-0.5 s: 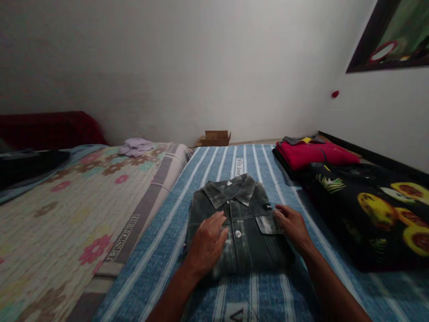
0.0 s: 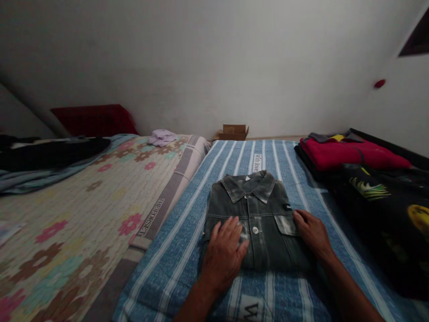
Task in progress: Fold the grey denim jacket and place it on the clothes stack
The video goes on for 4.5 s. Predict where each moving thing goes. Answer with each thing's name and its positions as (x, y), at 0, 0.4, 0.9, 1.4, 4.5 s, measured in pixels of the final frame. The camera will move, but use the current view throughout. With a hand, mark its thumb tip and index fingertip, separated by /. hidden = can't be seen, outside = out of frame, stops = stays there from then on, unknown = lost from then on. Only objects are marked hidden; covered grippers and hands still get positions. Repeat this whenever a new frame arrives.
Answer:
left hand: (245, 243)/(244, 227) (243, 241)/(243, 226) (239, 241)/(242, 223) (236, 243)/(241, 226) (226, 201)/(221, 207)
right hand: (294, 212)/(289, 212) (294, 210)/(287, 215) (292, 207)/(285, 214) (292, 208)/(286, 214) (288, 198)/(291, 215)

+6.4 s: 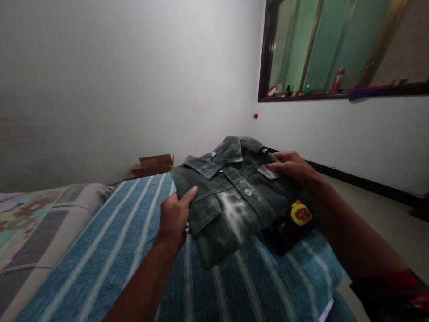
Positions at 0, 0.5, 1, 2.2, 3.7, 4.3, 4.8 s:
grey denim jacket: (238, 192) (284, 184) (285, 183) (285, 186) (288, 189) stops
left hand: (199, 188)/(196, 188) (260, 196)/(259, 196) (265, 186)/(267, 194) (277, 212)/(272, 211) (227, 257)/(226, 261) (229, 234)/(225, 231) (238, 210)/(235, 210)
right hand: (267, 169)/(262, 165) (307, 179)/(308, 183) (308, 172)/(309, 171) (268, 190)/(272, 189) (225, 264)/(216, 261) (223, 271)/(222, 272) (222, 276)/(222, 276)

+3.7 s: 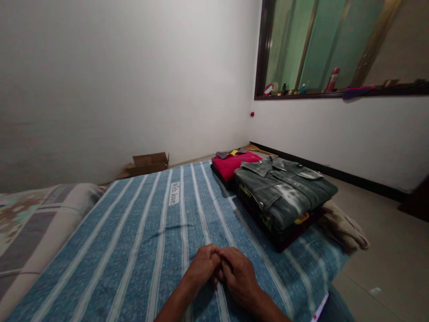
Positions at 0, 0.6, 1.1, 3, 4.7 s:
grey denim jacket: (285, 188) (285, 188) (285, 188) (200, 180) (151, 243)
left hand: (226, 256)/(225, 260) (227, 233)/(223, 231) (236, 209)/(233, 209) (90, 158)/(83, 158) outside
right hand: (224, 264)/(215, 261) (222, 270)/(221, 272) (221, 275)/(221, 276) (234, 243)/(230, 245) (225, 198)/(225, 193)

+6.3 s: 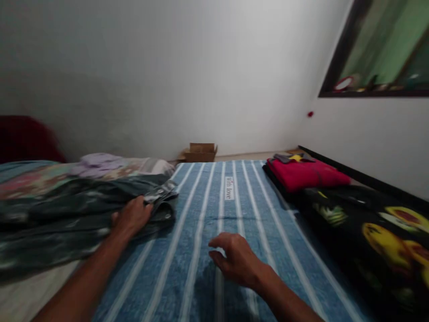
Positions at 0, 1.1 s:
grey denim jacket: (84, 215) (181, 192)
left hand: (152, 205)/(149, 205) (331, 187)/(329, 184)
right hand: (215, 254)/(208, 250) (422, 248)/(420, 244)

